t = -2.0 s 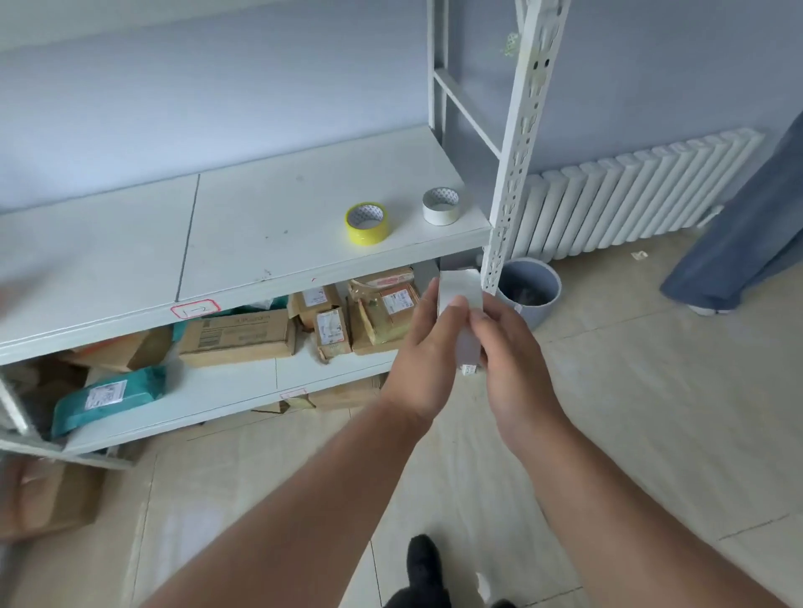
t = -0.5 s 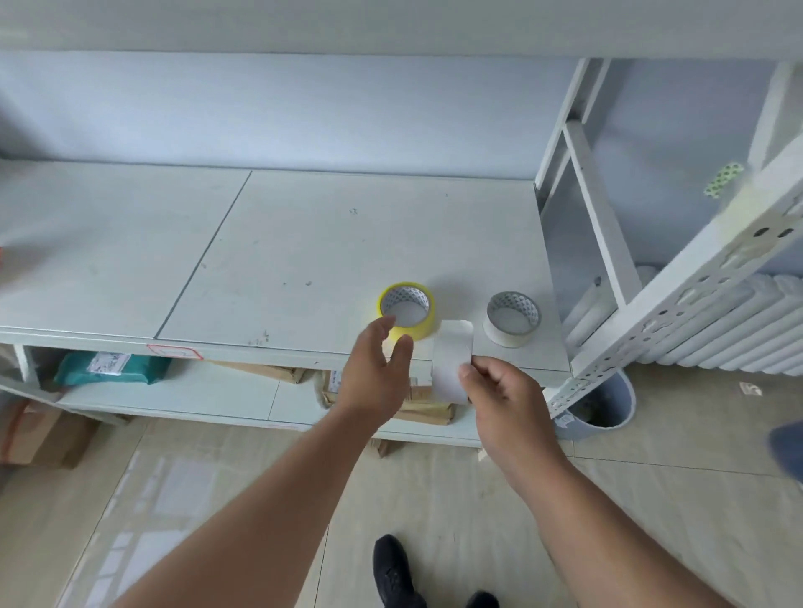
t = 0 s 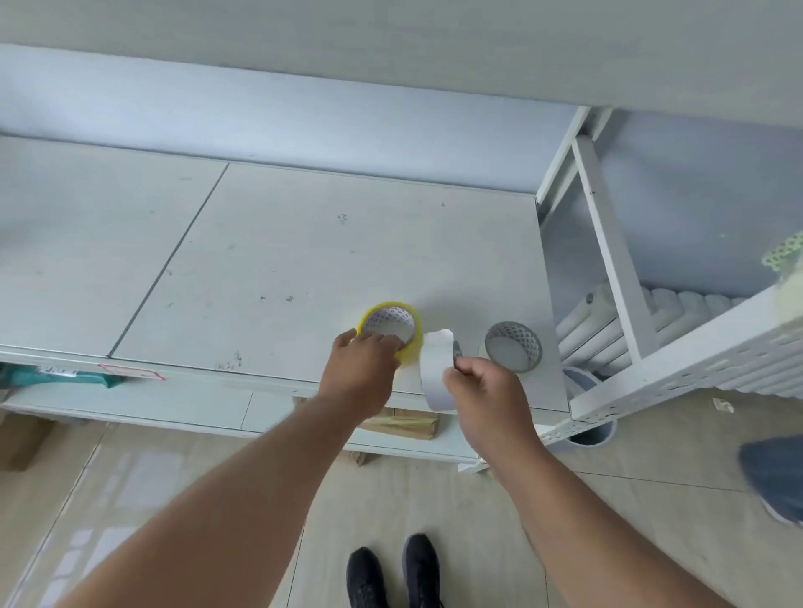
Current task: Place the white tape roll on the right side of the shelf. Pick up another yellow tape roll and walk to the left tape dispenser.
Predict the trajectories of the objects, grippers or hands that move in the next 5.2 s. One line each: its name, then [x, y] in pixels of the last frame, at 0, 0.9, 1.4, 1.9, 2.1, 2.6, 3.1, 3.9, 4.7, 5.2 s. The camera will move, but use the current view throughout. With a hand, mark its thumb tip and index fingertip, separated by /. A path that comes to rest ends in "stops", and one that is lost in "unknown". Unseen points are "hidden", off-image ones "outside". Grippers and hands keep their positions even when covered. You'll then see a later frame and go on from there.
white tape roll: [438, 369] [435, 338] [435, 338] hidden hidden hidden hidden hidden hidden hidden
yellow tape roll: [390, 328] [335, 328] [112, 462] outside outside outside outside outside outside outside
left hand: [388, 358]/[397, 350] [331, 363]/[338, 338] [90, 453]/[112, 433] outside outside outside outside outside outside outside
right hand: [452, 373]/[452, 392] [357, 325]/[337, 343] [126, 453]/[66, 472] outside outside outside outside outside outside outside

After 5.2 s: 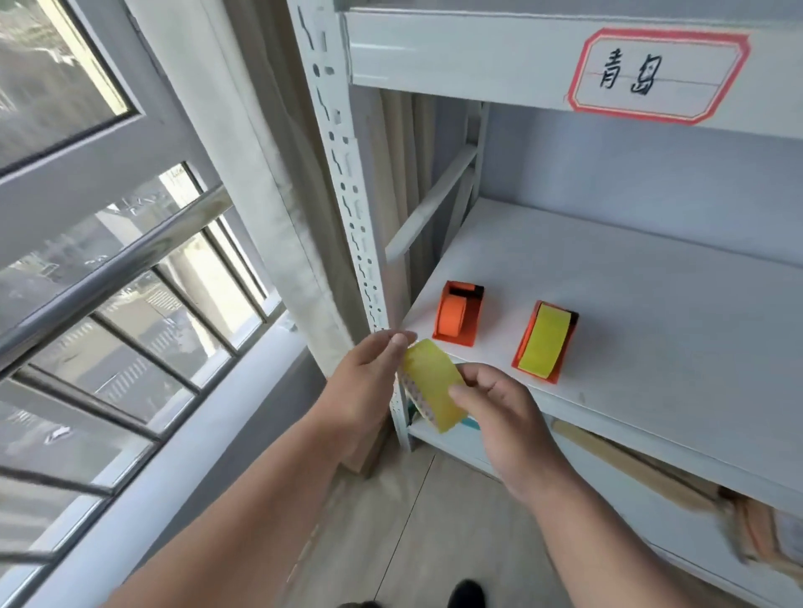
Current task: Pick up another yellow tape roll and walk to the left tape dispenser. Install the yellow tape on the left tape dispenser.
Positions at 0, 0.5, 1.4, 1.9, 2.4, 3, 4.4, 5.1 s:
yellow tape roll: [433, 384] [443, 349] [465, 328] [484, 307] [467, 310] [461, 309] [456, 319] [448, 310]
orange tape dispenser: [458, 312] [458, 312] [458, 312] [457, 310] [467, 303] [466, 304] [465, 311] [460, 287]
left hand: [399, 337]/[417, 336] [424, 309]/[444, 313] [443, 327]/[466, 316] [438, 299]/[439, 310] [444, 288]/[457, 301] [461, 321]/[466, 310] [469, 299]/[471, 312] [457, 294]/[457, 304]
right hand: [449, 387]/[434, 383] [466, 331]/[453, 336] [504, 313]/[485, 298] [489, 320]/[483, 321] [471, 315]/[466, 319] [461, 320]/[458, 311] [464, 295]/[463, 289] [493, 288]/[485, 289]

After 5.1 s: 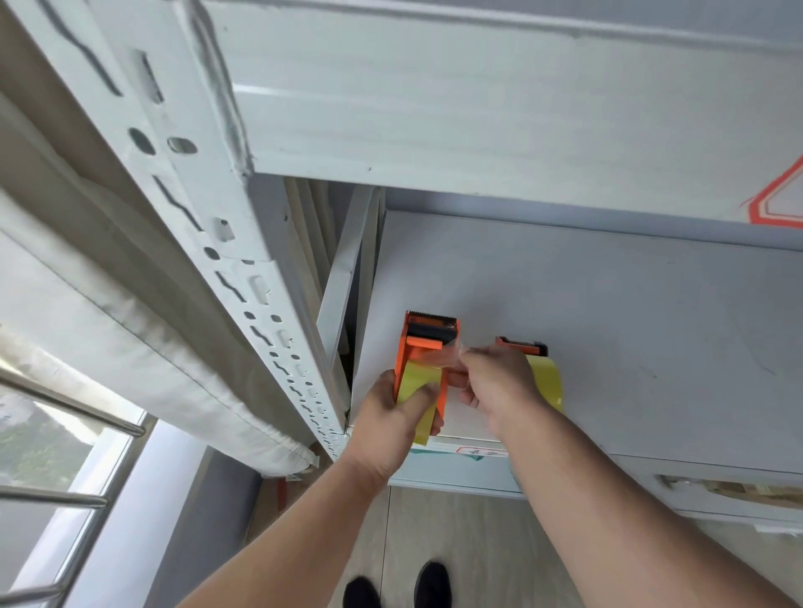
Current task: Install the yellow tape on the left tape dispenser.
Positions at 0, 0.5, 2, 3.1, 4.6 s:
yellow tape roll: [419, 396] [426, 399] [421, 443] [436, 462] [401, 350]
orange tape dispenser: [427, 364] [434, 363] [447, 400] [464, 416] [426, 327]
left hand: [433, 382]/[428, 385] [447, 381]/[434, 382] [448, 437]/[439, 435] [464, 455]/[454, 447] [409, 299]/[427, 328]
right hand: [461, 348]/[454, 355] [473, 316]/[467, 327] [477, 299]/[469, 286] [507, 262]/[499, 251] [453, 345]/[452, 348]

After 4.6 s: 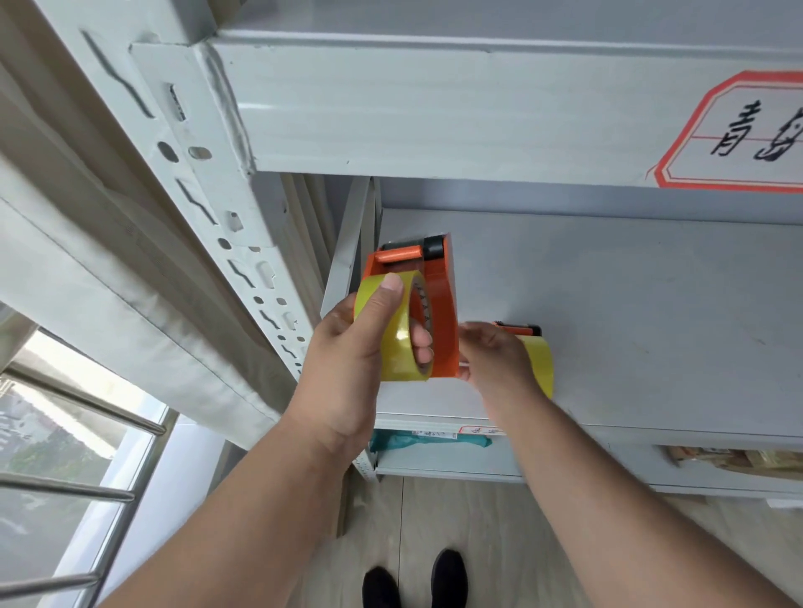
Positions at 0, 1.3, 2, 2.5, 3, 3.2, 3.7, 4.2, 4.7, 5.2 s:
yellow tape roll: [394, 326] [398, 347] [414, 309] [410, 296] [406, 320] [407, 317] [409, 322] [408, 332] [405, 343] [421, 362]
orange tape dispenser: [414, 302] [424, 310] [435, 275] [425, 274] [417, 301] [420, 297] [420, 301] [417, 312] [410, 322] [420, 348]
left hand: [398, 279]/[416, 306] [416, 302]/[427, 342] [416, 266]/[435, 290] [410, 279]/[425, 282] [398, 277]/[418, 304] [406, 297]/[417, 303] [401, 278]/[421, 307] [408, 295]/[422, 317] [410, 323]/[414, 332] [429, 350]/[429, 350]
right hand: [448, 328]/[448, 330] [472, 327]/[465, 324] [457, 334]/[448, 335] [436, 349]/[429, 356] [430, 375]/[420, 381] [428, 371]/[419, 378] [431, 367]/[419, 371] [427, 374]/[418, 370] [423, 367]/[410, 374] [435, 391]/[420, 395]

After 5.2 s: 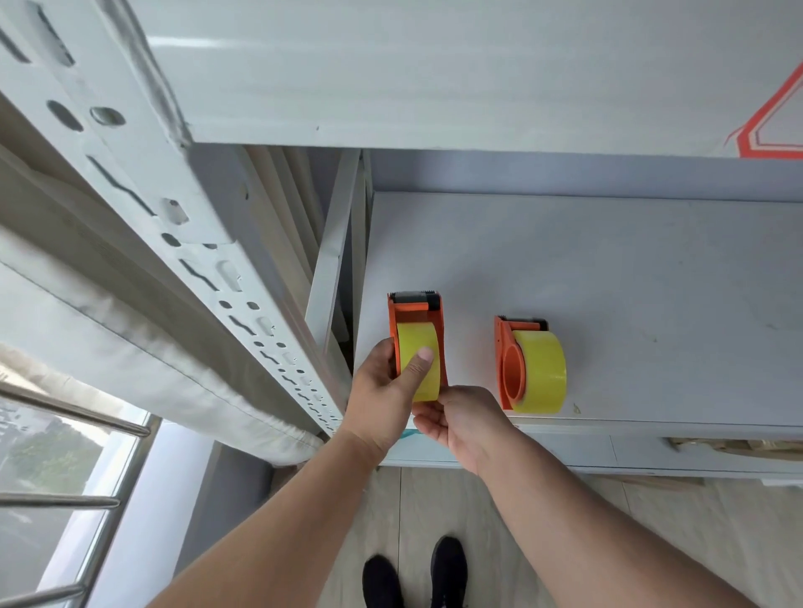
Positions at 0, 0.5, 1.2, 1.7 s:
right hand: [433, 389]/[417, 393] [434, 404]/[419, 399] [432, 403]/[418, 400] [442, 403]/[431, 404]

